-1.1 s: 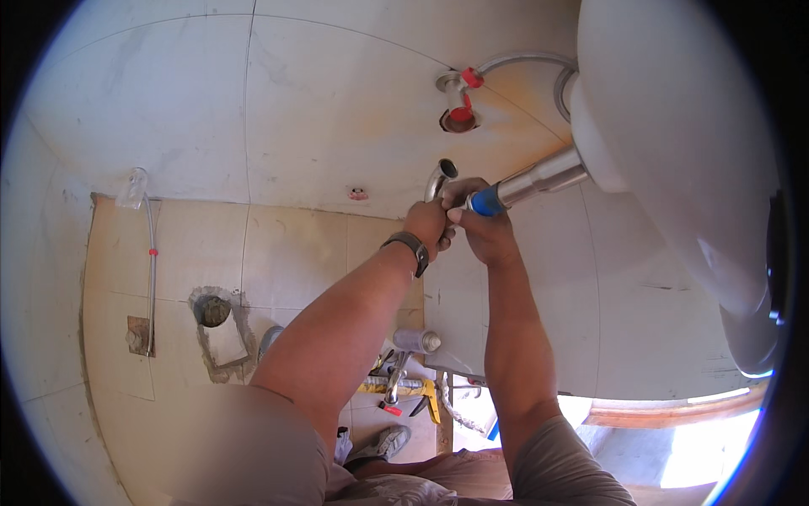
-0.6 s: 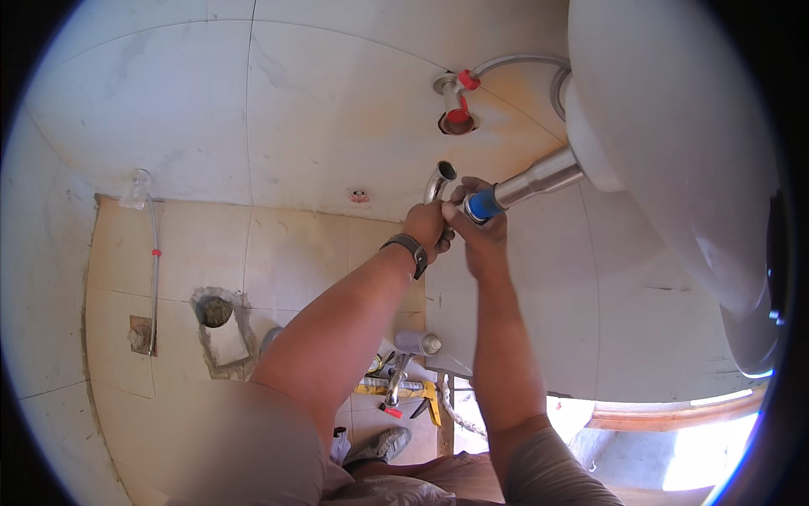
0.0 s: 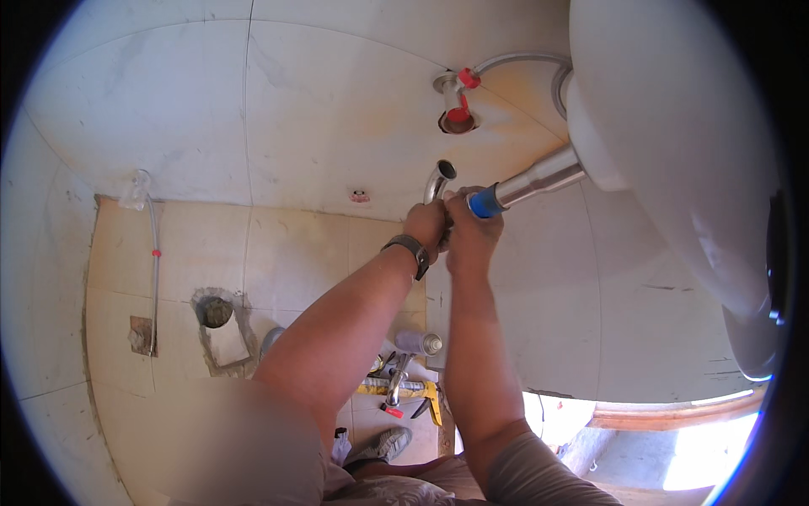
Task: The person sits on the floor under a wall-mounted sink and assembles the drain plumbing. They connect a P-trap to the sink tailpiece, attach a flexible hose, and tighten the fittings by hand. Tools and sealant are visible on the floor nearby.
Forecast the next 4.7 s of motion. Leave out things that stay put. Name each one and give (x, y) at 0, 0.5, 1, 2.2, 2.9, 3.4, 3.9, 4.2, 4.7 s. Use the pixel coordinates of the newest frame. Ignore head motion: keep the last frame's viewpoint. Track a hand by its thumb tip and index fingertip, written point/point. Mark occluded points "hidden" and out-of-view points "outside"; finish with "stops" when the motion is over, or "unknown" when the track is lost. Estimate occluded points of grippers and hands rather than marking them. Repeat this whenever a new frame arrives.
curved chrome drain pipe: (435, 186) (435, 186) (434, 187) (435, 185) (436, 187) (433, 182) (419, 267) (401, 348) (416, 340)
left hand: (444, 205)/(447, 212) (446, 207)/(449, 211) (444, 201)/(450, 210) (445, 200)/(454, 209) (449, 225)/(442, 219) (445, 198)/(447, 206) (436, 295)/(429, 272) (404, 366)/(408, 334) (418, 366)/(420, 330)
right hand: (448, 194)/(462, 193) (451, 190)/(464, 194) (451, 202)/(458, 193) (454, 203)/(462, 190) (456, 196)/(465, 197) (465, 253)/(479, 243) (398, 400)/(401, 398) (378, 390)/(401, 375) (382, 390)/(392, 384)

